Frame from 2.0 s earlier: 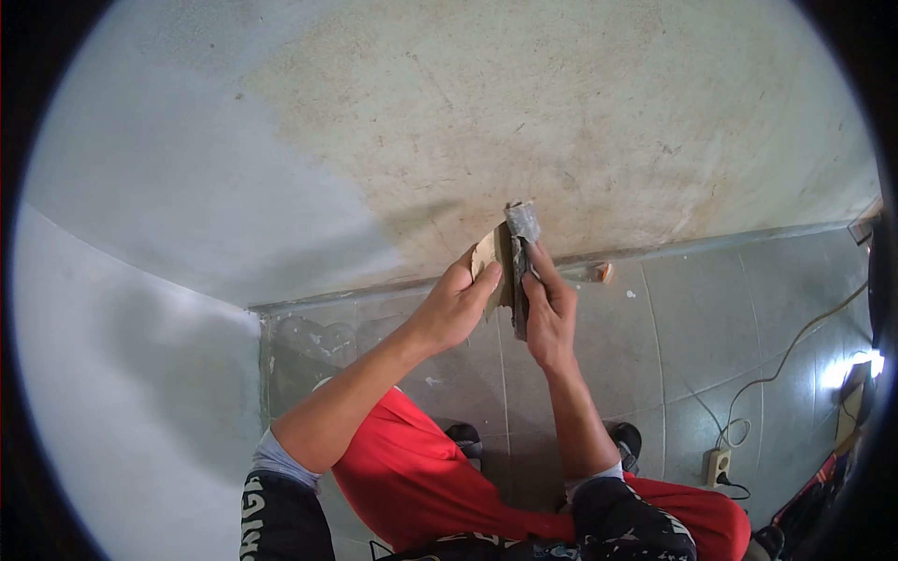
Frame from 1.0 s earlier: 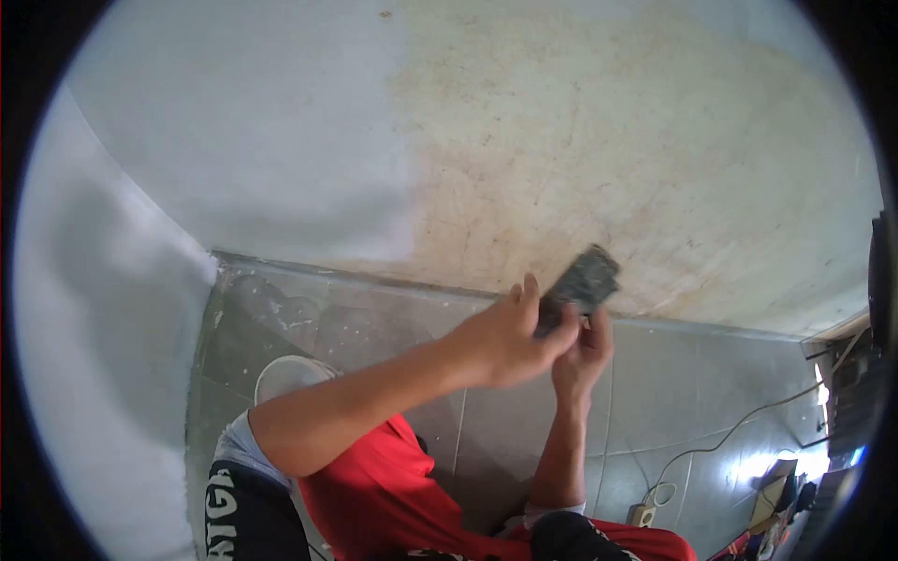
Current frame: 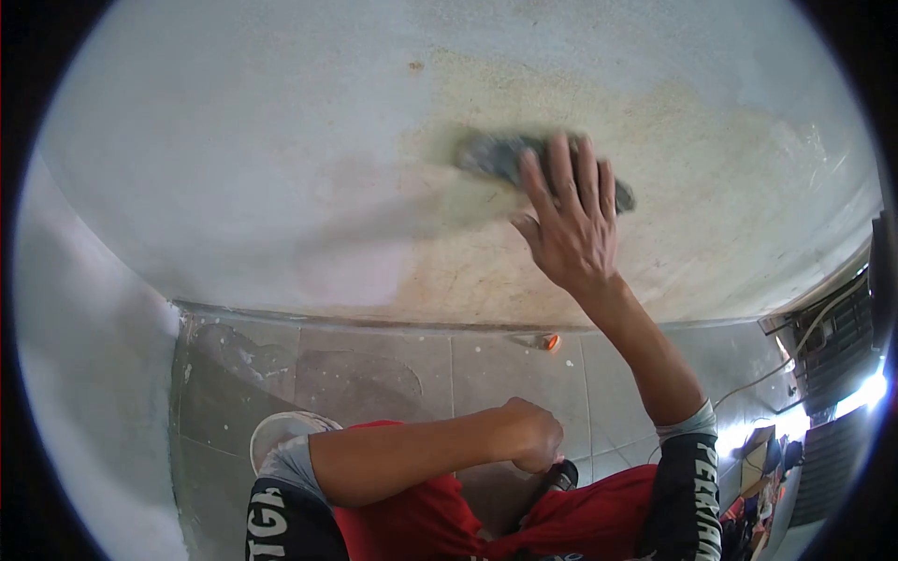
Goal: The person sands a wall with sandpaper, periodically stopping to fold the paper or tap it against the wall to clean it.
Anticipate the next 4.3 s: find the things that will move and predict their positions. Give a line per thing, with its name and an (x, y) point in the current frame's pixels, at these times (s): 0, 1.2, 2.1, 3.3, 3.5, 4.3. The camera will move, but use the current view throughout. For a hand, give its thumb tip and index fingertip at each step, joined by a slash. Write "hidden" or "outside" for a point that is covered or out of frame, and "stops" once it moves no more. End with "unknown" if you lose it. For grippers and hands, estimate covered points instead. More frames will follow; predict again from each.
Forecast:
folded gray sandpaper: (544, 170) (478, 206) (450, 158) (473, 230) (492, 86) (733, 199)
left hand: (559, 454)/(535, 444) (534, 448)/(513, 438) (532, 442)/(514, 435) (500, 477)/(487, 455) (500, 476)/(485, 453) (512, 473)/(509, 426)
right hand: (511, 214)/(520, 152) (453, 244)/(462, 189) (439, 187)/(430, 147) (429, 262)/(462, 220) (434, 141)/(497, 70) (723, 186)/(730, 206)

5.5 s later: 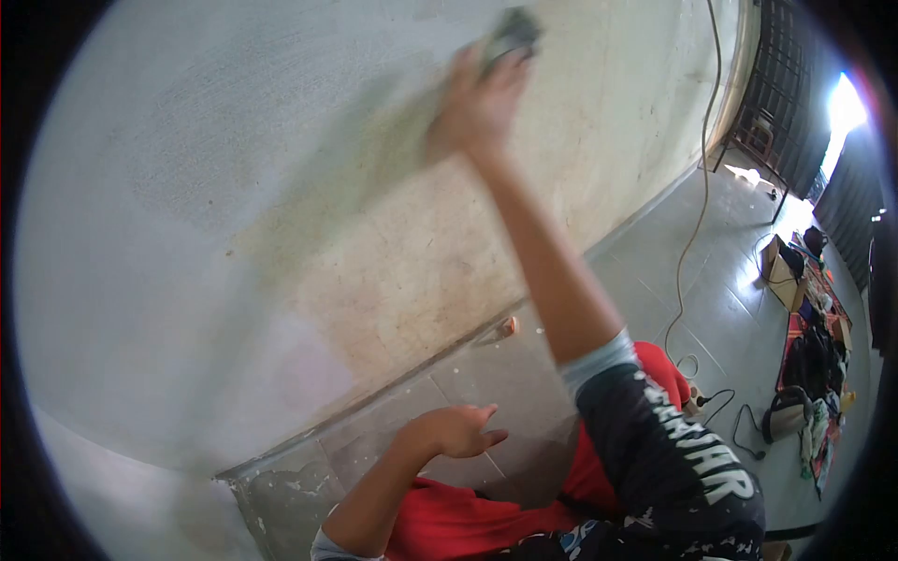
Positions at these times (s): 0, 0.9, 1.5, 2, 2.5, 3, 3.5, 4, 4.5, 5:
folded gray sandpaper: (501, 53) hidden hidden (564, 169) (561, 198) (561, 204) (562, 194) (563, 190) (564, 190) (589, 205)
left hand: (504, 432)/(488, 406) (493, 436)/(480, 405) (496, 417)/(476, 396) (475, 443)/(451, 432) (477, 447)/(451, 437) (473, 435)/(452, 421) (469, 430)/(447, 417) (471, 417)/(447, 407) (476, 413)/(455, 401) (475, 408)/(453, 396)
right hand: (457, 44)/(522, 49) outside/(580, 14) (553, 109)/(588, 96) (541, 193)/(569, 161) (535, 225)/(564, 192) (539, 229)/(565, 194) (546, 219)/(564, 186) (546, 218)/(566, 183) (545, 216)/(565, 181) (585, 215)/(590, 196)

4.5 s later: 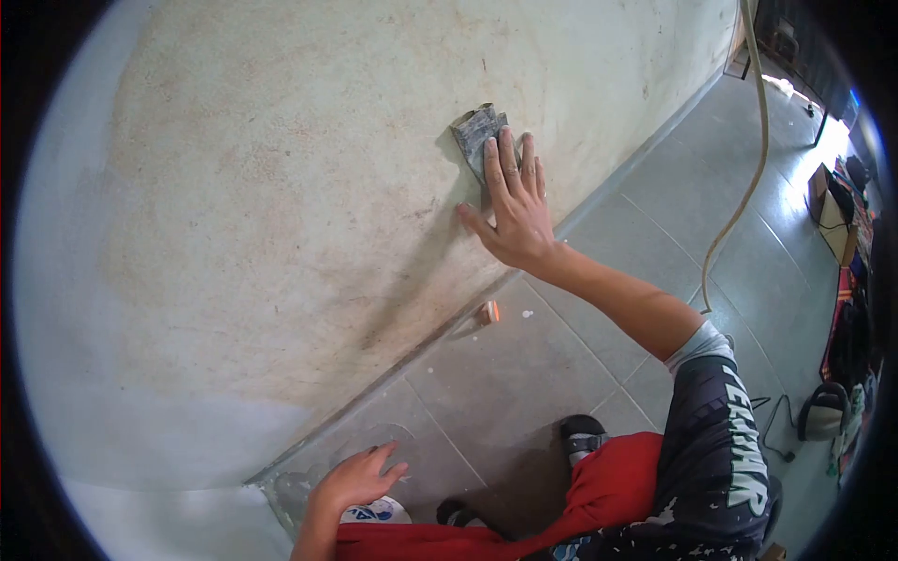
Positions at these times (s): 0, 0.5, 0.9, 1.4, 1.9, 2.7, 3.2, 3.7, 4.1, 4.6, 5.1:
folded gray sandpaper: (488, 151) (545, 162) (550, 190) (550, 195) (562, 193) (556, 175) (563, 173) (562, 182) (553, 183) (544, 184) (507, 222)
right hand: (462, 202)/(487, 137) (541, 181)/(544, 147) (553, 181)/(550, 171) (548, 168)/(546, 175) (558, 173)/(565, 177) (550, 170)/(562, 163) (558, 164)/(572, 168) (558, 170)/(571, 172) (543, 175)/(556, 171) (525, 210)/(548, 166) (484, 249)/(516, 210)

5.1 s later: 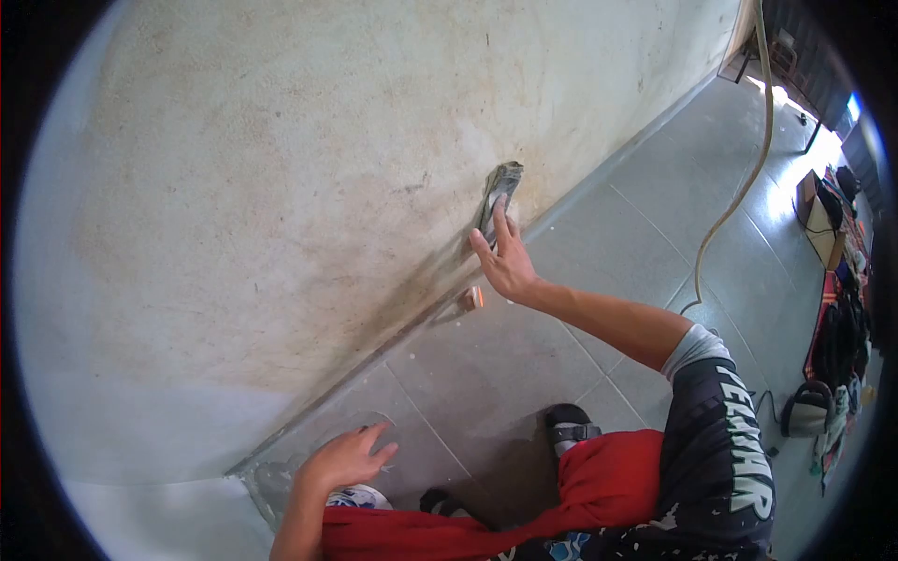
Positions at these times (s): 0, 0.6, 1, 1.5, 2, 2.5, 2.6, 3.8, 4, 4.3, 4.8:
folded gray sandpaper: (497, 205) (500, 206) (499, 202) (498, 203) (499, 206) (525, 137) (522, 145) (492, 86) (477, 155) (487, 103) (485, 40)
right hand: (473, 231)/(506, 193) (481, 214)/(507, 176) (468, 228)/(502, 191) (470, 229)/(503, 191) (470, 230)/(505, 192) (493, 170)/(532, 128) (494, 181)/(527, 137) (455, 130)/(503, 68) (456, 197)/(486, 136) (455, 151)/(498, 89) (446, 97)/(497, 31)

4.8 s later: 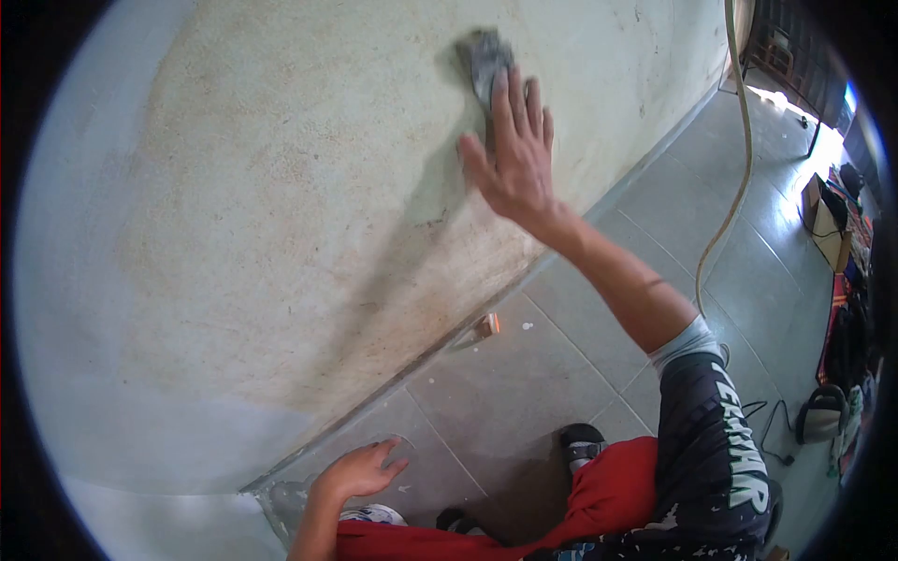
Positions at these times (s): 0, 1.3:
folded gray sandpaper: (492, 87) (497, 131)
right hand: (461, 140)/(503, 77) (472, 175)/(505, 114)

